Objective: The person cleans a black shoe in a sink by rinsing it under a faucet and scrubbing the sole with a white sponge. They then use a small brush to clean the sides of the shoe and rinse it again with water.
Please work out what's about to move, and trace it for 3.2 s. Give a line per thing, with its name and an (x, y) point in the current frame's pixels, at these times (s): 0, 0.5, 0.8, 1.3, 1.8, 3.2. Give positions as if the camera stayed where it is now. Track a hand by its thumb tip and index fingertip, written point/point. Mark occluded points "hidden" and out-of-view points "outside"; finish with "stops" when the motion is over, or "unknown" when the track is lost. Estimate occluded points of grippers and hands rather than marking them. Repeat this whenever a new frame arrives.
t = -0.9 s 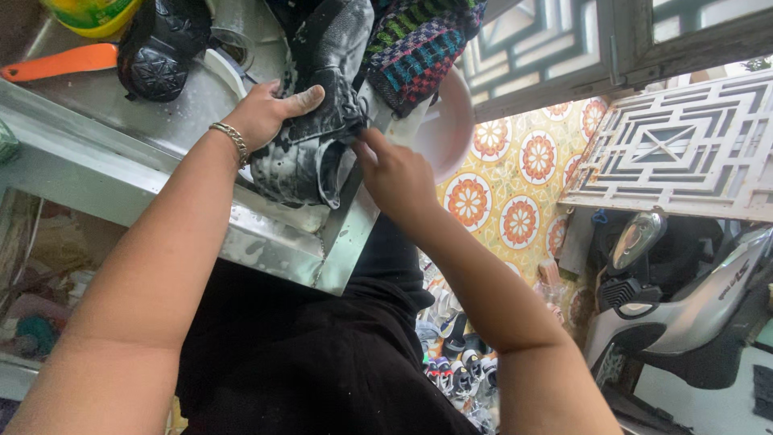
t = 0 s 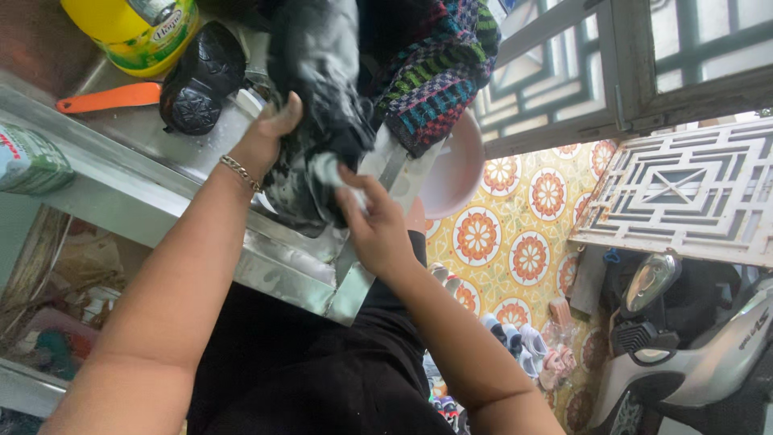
soapy black sneaker: (316, 115) (323, 112) (317, 112) (282, 101) (313, 114) (233, 66)
white scrub brush: (338, 181) (378, 160) (369, 163) (321, 185) (355, 166) (356, 146)
left hand: (303, 97)/(325, 104) (298, 88)/(316, 91) (284, 89)/(301, 93) (276, 98)/(282, 84) (291, 105)/(291, 101) (157, 47)/(236, 38)
right hand: (344, 183)/(348, 173) (353, 165)/(353, 149) (343, 163)/(343, 143) (337, 189)/(339, 176) (336, 162)/(338, 136) (385, 184)/(384, 150)

